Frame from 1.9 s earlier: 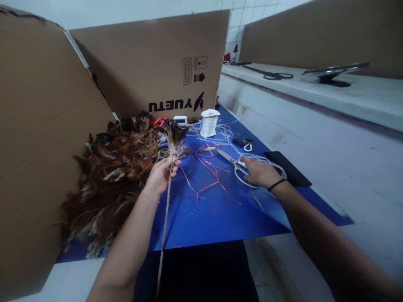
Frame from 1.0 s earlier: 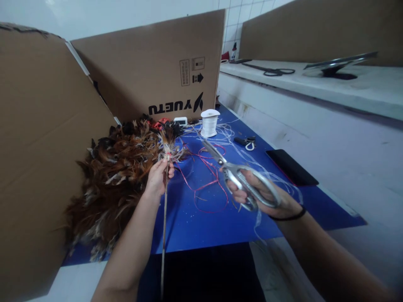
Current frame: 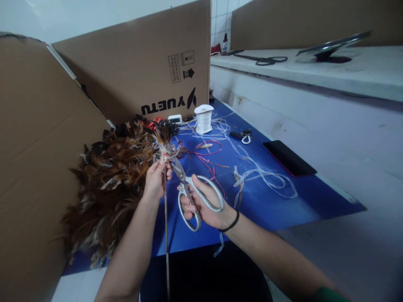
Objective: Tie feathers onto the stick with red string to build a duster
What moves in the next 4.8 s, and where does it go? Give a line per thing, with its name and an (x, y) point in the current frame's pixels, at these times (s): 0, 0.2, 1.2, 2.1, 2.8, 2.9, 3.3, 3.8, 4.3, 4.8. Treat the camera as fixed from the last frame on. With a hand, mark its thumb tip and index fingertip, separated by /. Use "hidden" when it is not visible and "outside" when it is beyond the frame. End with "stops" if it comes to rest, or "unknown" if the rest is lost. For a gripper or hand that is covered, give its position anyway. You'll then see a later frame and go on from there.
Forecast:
wooden stick with feather head: (165, 180) (166, 180) (167, 180) (168, 180) (170, 180) (170, 180) (169, 181) (168, 183) (170, 183) (179, 189)
large silver scissors: (189, 187) (189, 187) (188, 189) (187, 189) (188, 187) (188, 187) (188, 183) (222, 165) (229, 161) (233, 162)
left hand: (167, 160)/(167, 164) (168, 161)/(169, 164) (169, 161)/(169, 164) (170, 162)/(171, 165) (171, 162)/(173, 168) (172, 162)/(173, 168) (172, 163)/(172, 166) (169, 161)/(171, 163) (172, 162)/(174, 165) (183, 168)/(183, 168)
right hand: (192, 174)/(185, 191) (190, 175)/(181, 189) (188, 178)/(181, 189) (186, 177)/(180, 188) (186, 175)/(182, 189) (187, 174)/(181, 188) (189, 173)/(186, 188) (224, 173)/(220, 161) (235, 166)/(228, 157) (186, 167)/(186, 166)

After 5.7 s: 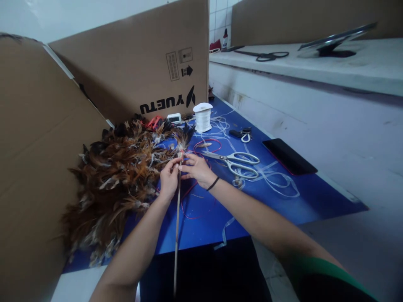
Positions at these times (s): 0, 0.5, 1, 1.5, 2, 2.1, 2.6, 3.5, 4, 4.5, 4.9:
wooden stick with feather head: (179, 182) (195, 178) (196, 185) (197, 187) (197, 187) (197, 187) (197, 187) (195, 180) (184, 183) stops
left hand: (179, 165)/(181, 159) (164, 160)/(165, 157) (177, 167)/(175, 166) (178, 168)/(177, 170) (180, 167)/(178, 169) (180, 167)/(178, 169) (180, 167)/(177, 169) (176, 164)/(174, 166) (171, 162)/(174, 163) (171, 162)/(176, 165) (173, 163)/(177, 166)
right hand: (177, 167)/(179, 157) (184, 169)/(179, 162) (189, 181)/(181, 174) (181, 177)/(188, 170) (185, 169)/(188, 171) (183, 169)/(187, 170) (186, 168)/(188, 170) (183, 174)/(187, 170) (183, 187)/(188, 183) (184, 191)/(189, 190) (185, 194)/(188, 193)

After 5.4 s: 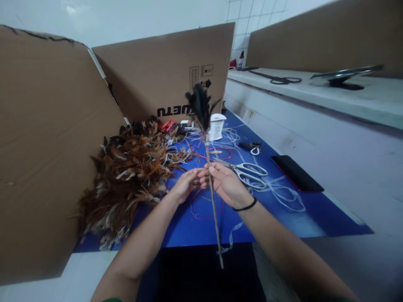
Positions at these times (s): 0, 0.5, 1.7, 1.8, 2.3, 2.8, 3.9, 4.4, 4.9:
wooden stick with feather head: (208, 159) (201, 149) (191, 132) (192, 134) (197, 137) (193, 149) (193, 165) (193, 169) (187, 172)
brown feather tuft: hidden hidden hidden hidden (165, 137) (205, 145) (205, 160) (206, 161) (207, 157)
left hand: (198, 170)/(205, 171) (195, 167)/(200, 169) (182, 168)/(189, 171) (183, 168)/(190, 171) (188, 169)/(196, 168) (191, 169)/(194, 167) (191, 164)/(196, 172) (194, 167)/(195, 173) (191, 166)/(190, 166)
right hand: (208, 167)/(207, 167) (199, 151)/(199, 153) (124, 165)/(121, 161) (127, 166)/(124, 165) (161, 135)/(155, 141) (202, 140)/(195, 144) (195, 161)/(196, 166) (195, 161)/(197, 166) (200, 158)/(201, 157)

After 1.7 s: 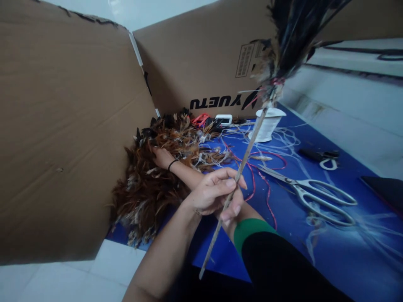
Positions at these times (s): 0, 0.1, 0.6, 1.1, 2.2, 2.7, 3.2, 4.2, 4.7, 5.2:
wooden stick with feather head: (257, 131) (258, 134) (262, 138) (244, 153) (238, 173) (239, 179) (229, 180) (234, 190) stops
brown feather tuft: hidden hidden (202, 133) (257, 149) (259, 170) (261, 172) (261, 166) (269, 162) (267, 164) (257, 162)
left hand: (236, 182)/(243, 185) (237, 181)/(244, 185) (241, 182)/(252, 182) (240, 180)/(243, 177) (237, 172)/(240, 182) (242, 177)/(240, 183) (237, 175)/(233, 173) (243, 181)/(238, 176) (243, 175)/(238, 183) (242, 180)/(238, 188)
right hand: (153, 158)/(151, 153) (156, 160)/(153, 158) (198, 130)/(190, 136) (253, 141)/(244, 145) (244, 170)/(242, 175) (245, 170)/(245, 176) (251, 166)/(250, 163) (253, 168)/(258, 159) (248, 169)/(254, 162) (247, 170)/(255, 169)

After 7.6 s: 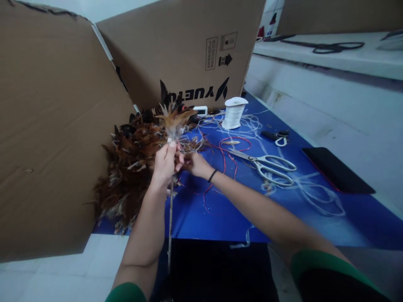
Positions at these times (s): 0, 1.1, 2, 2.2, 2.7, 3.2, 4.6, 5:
wooden stick with feather head: (172, 164) (193, 167) (199, 171) (199, 171) (200, 170) (199, 171) (198, 173) (179, 166)
brown feather tuft: (174, 124) (202, 130) (204, 142) (204, 141) (204, 140) hidden hidden hidden
brown feather tuft: (187, 159) (223, 141) (219, 151) (219, 150) (216, 150) (210, 144) (210, 144) hidden
left hand: (176, 140)/(180, 150) (203, 147)/(204, 153) (207, 158)/(211, 162) (207, 158)/(211, 162) (207, 158)/(210, 163) (206, 158)/(207, 164) (207, 160)/(205, 167) (185, 146)/(186, 152)
right hand: (181, 166)/(180, 166) (230, 139)/(232, 138) (214, 153)/(216, 148) (213, 153)/(216, 148) (213, 153)/(215, 149) (211, 154)/(215, 149) (208, 159)/(206, 163) (210, 153)/(209, 152)

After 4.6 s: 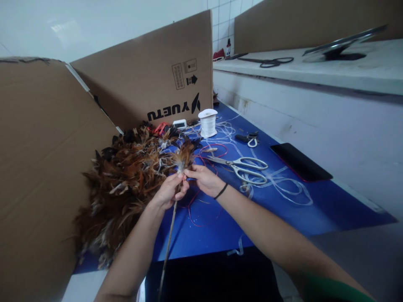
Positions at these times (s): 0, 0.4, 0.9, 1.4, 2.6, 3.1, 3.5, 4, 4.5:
wooden stick with feather head: (178, 187) (157, 183) (150, 181) (153, 184) (178, 190) stops
brown feather tuft: hidden (179, 159) (177, 163) (189, 161) (180, 160) (183, 171) (182, 172) (177, 162) (184, 159)
left hand: (184, 173)/(185, 180) (160, 164)/(163, 168) (148, 160)/(151, 164) (152, 162)/(154, 165) (185, 175)/(186, 185) (188, 178)/(188, 187) (186, 177)/(187, 187) (186, 176)/(186, 186) (186, 182)/(185, 188)
right hand: (184, 172)/(185, 175) (188, 166)/(189, 165) (178, 171)/(178, 172) (197, 163)/(197, 166) (188, 165)/(186, 169) (183, 166)/(185, 170) (181, 165)/(180, 165) (182, 159)/(180, 156) (181, 176)/(189, 179)

